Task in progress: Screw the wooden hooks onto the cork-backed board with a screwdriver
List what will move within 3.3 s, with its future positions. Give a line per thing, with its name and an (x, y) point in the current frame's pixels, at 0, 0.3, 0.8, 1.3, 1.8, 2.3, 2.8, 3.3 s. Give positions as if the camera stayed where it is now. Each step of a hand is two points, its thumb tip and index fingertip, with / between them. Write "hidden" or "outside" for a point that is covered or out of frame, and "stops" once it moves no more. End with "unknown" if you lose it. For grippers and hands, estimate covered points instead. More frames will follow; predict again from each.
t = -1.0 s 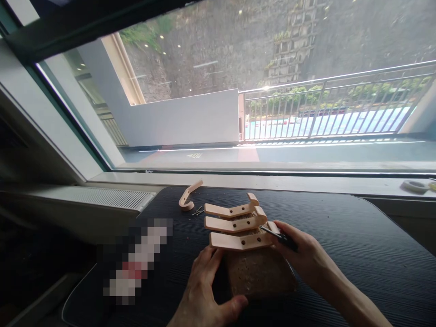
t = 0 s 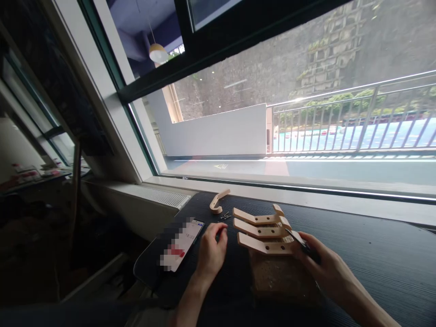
black-handled screwdriver: (303, 244) (309, 244) (314, 247) (310, 241) (316, 243) (311, 244) (316, 246) (315, 246)
small metal screw: hidden hidden (226, 215) (233, 204) hidden hidden hidden hidden
left hand: (224, 228)/(228, 226) (217, 216)/(220, 215) (222, 217)/(223, 220) (231, 203)/(233, 203) (265, 236)/(273, 245) (271, 241)/(273, 251) stops
right hand: (293, 247)/(292, 236) (297, 244)/(297, 232) (300, 243)/(300, 230) (305, 241)/(300, 229) (309, 238)/(305, 228) (305, 242)/(302, 231) stops

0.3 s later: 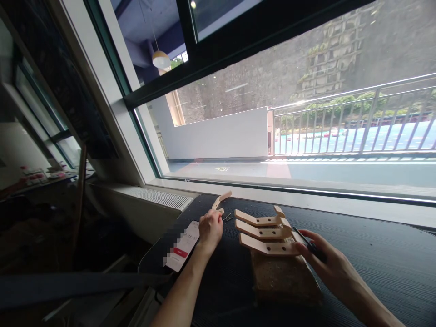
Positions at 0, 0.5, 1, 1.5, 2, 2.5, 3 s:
small metal screw: hidden (228, 217) (235, 205) hidden hidden hidden hidden
left hand: (220, 217)/(222, 217) (225, 219)/(225, 222) (233, 204)/(234, 204) (266, 236)/(274, 245) (272, 241)/(274, 251) stops
right hand: (298, 244)/(297, 233) (300, 244)/(301, 231) (305, 241)/(300, 230) (309, 238)/(305, 229) (305, 242)/(302, 232) stops

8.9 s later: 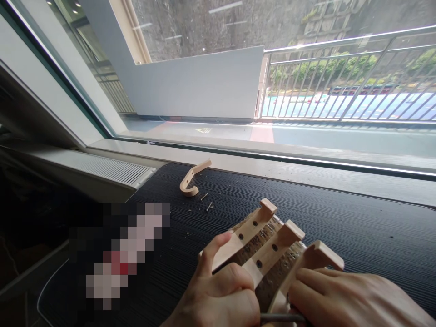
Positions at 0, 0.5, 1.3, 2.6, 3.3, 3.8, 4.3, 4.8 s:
cork-backed board with three wooden hooks: (279, 283) (287, 299) (284, 308) (284, 298) (285, 297) (286, 292) stops
black-handled screwdriver: hidden (304, 303) (302, 303) hidden (326, 307) (360, 282) (370, 284) (370, 284)
left hand: (251, 297)/outside outside outside (271, 296)/(296, 250) (276, 289)/(285, 286) (286, 288)/(292, 287) (284, 285)/(281, 288) (284, 285)/(279, 287)

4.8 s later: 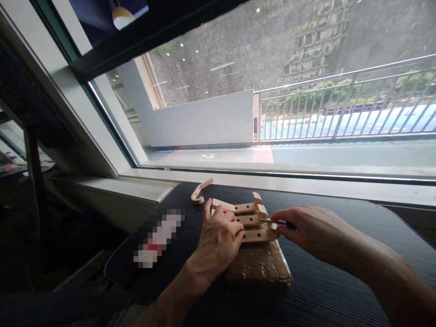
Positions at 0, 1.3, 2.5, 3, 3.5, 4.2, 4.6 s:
black-handled screwdriver: (281, 223) (264, 228) (248, 211) (256, 205) (259, 203) (250, 211) (249, 213)
right hand: (279, 225)/(275, 230) (266, 228)/(258, 236) (247, 214)/(244, 212) (254, 209)/(253, 204) (256, 206)/(255, 203) (246, 215)/(247, 213) (246, 217)/(245, 216)

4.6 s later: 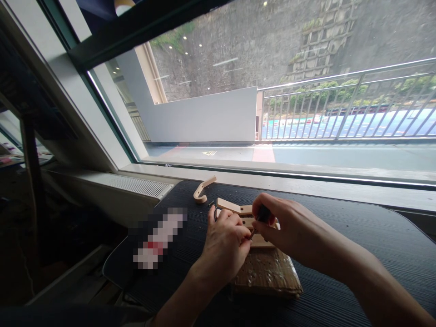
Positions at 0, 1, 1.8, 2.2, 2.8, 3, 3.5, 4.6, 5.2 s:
black-handled screwdriver: (261, 217) (259, 212) (249, 212) (250, 210) stops
left hand: (249, 238)/(250, 243) (252, 236)/(251, 242) (249, 236)/(252, 238) (250, 235)/(252, 239) (247, 236)/(250, 243) (245, 224)/(253, 223) (243, 217)/(248, 214) (243, 223)/(247, 225) (241, 222)/(246, 227)
right hand: (258, 222)/(257, 220) (256, 215)/(250, 205) (248, 215)/(236, 199) (254, 213)/(239, 199) (249, 214)/(241, 198) (248, 213)/(244, 199) (255, 208)/(240, 190) (252, 207)/(241, 188) (254, 207)/(244, 193)

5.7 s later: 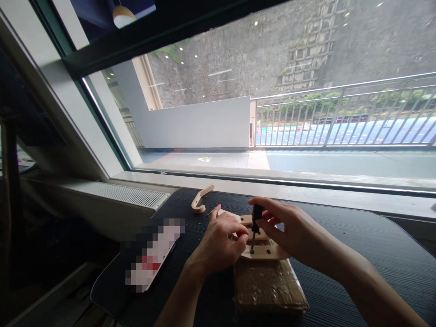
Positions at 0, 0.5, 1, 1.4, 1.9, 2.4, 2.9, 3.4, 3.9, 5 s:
small metal screw: (252, 251) (255, 253) (261, 252) (260, 252) (260, 251) (260, 255) hidden hidden hidden hidden
left hand: (245, 235)/(252, 240) (256, 254)/(256, 246) (258, 258)/(256, 250) (256, 259)/(255, 253) (258, 257)/(255, 251) (257, 259)/(254, 253) (261, 257)/(254, 255) (258, 251)/(255, 253) (259, 250)/(255, 250) (257, 248)/(257, 246)
right hand: (262, 220)/(248, 204) (265, 219)/(250, 204) (264, 220)/(248, 205) (262, 222)/(248, 206) (259, 224)/(245, 207) (261, 225)/(250, 210) (263, 221)/(246, 207) (262, 225)/(248, 213) stops

